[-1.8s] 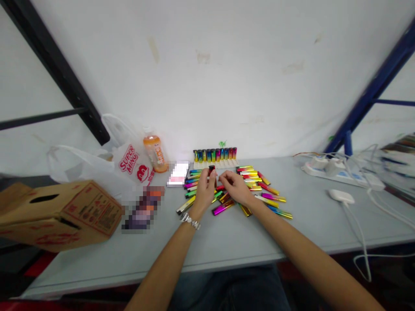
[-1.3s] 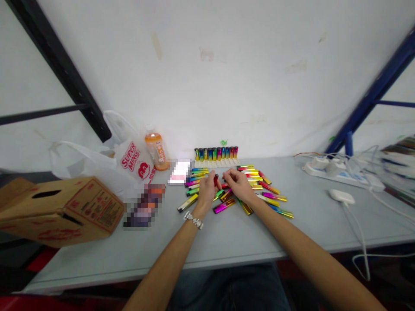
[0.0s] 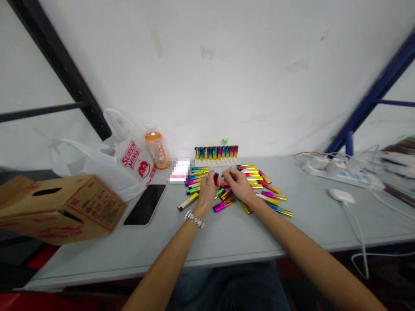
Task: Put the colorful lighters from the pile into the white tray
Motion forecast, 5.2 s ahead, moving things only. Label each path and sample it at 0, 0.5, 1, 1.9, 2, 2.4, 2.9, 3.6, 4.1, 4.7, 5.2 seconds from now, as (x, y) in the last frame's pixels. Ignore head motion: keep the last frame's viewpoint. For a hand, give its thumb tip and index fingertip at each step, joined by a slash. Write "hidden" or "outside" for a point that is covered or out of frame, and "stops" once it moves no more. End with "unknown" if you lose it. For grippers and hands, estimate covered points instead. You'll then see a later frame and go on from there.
red and gold lighter: (216, 179) (215, 167) (205, 155) stops
left hand: (214, 170)/(218, 185) (207, 169)/(209, 172) (216, 180)/(214, 184) (217, 181)/(216, 184) (217, 181)/(216, 184) (218, 180)/(217, 185) (216, 177)/(215, 181) (226, 179)/(226, 184) (215, 178)/(219, 182) (221, 181)/(224, 185) (221, 181)/(224, 185)
right hand: (223, 172)/(223, 179) (215, 161)/(217, 159) (205, 151)/(203, 151) (205, 151)/(205, 151) (206, 153)/(204, 150) (227, 174)/(226, 171) (224, 176)/(224, 173) (220, 173)/(228, 177) (231, 166)/(229, 175) (223, 173)/(229, 183) (225, 175)/(228, 183)

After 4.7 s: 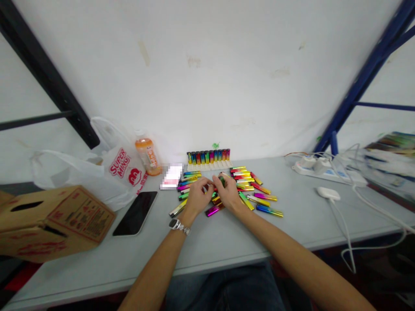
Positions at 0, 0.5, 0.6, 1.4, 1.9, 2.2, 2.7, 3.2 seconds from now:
green and gold lighter: (222, 180) (221, 180) (221, 180) (227, 175) (218, 155) stops
left hand: (212, 185)/(215, 189) (212, 185)/(215, 189) (212, 183)/(214, 186) (230, 172)/(229, 171) (218, 155)/(220, 154) (218, 154)/(219, 153) (218, 152)/(218, 153) (206, 177)/(212, 177)
right hand: (213, 177)/(219, 187) (216, 179)/(218, 187) (216, 178)/(218, 186) (231, 162)/(229, 170) (245, 159)/(239, 169) (244, 159)/(238, 169) (231, 168)/(230, 172) (223, 176)/(227, 174)

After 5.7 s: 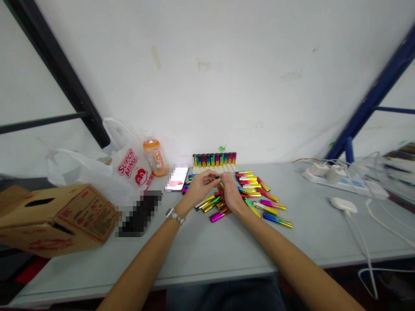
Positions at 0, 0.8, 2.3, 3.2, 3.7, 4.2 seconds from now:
iridescent gold lighter: (219, 178) (214, 161) stops
left hand: (221, 179)/(220, 177) (215, 159)/(216, 159) (212, 183)/(218, 181) (217, 188)/(222, 190) stops
right hand: (225, 172)/(221, 180) (240, 163)/(230, 176) (218, 170)/(220, 174) unknown

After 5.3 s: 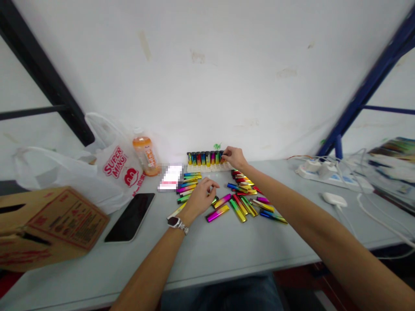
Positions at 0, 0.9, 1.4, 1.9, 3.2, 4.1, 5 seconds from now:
left hand: (215, 189)/(220, 189) (206, 188)/(203, 180) (203, 200)/(191, 186) (211, 192)/(205, 180) (192, 190)/(180, 174) (233, 218)/(219, 186) (265, 226)/(251, 187)
right hand: (224, 156)/(223, 155) (216, 178)/(215, 171) (183, 184)/(181, 183) (202, 176)/(198, 177) (199, 179)/(198, 175) (211, 182)/(210, 180) (250, 177)/(245, 174)

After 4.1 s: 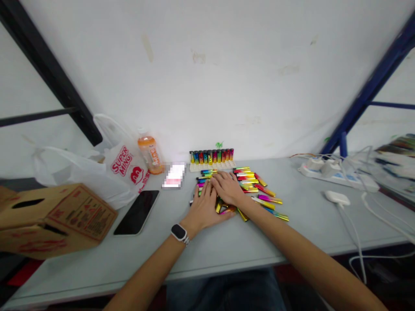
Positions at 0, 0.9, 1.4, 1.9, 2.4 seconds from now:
pile of colorful lighters: (233, 194) (232, 191) (226, 188) (225, 190) (218, 189)
left hand: (234, 214)/(221, 183) (265, 222)/(251, 184) (261, 213)/(252, 183) (257, 210)/(248, 186) (246, 205)/(237, 186)
right hand: (213, 179)/(212, 178) (251, 174)/(247, 172) (241, 178)/(240, 174) (237, 168)/(234, 166) (227, 173)/(224, 171)

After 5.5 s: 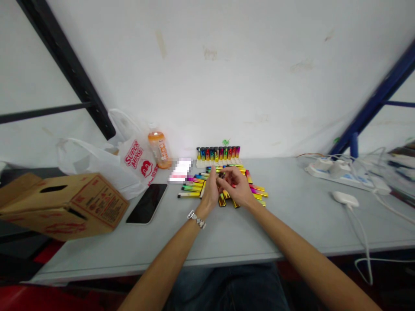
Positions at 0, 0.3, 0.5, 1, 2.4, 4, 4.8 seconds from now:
pink and gold lighter: (221, 176) (227, 170) (239, 153) (236, 152) stops
metallic rainbow lighter: hidden hidden hidden hidden (228, 167) (222, 175) (222, 171)
right hand: (220, 180)/(221, 175) (231, 166)/(231, 163) (238, 153)/(241, 150) (236, 151)/(236, 151) (227, 167)/(228, 167) (226, 168)/(226, 180) (223, 168)/(221, 171)

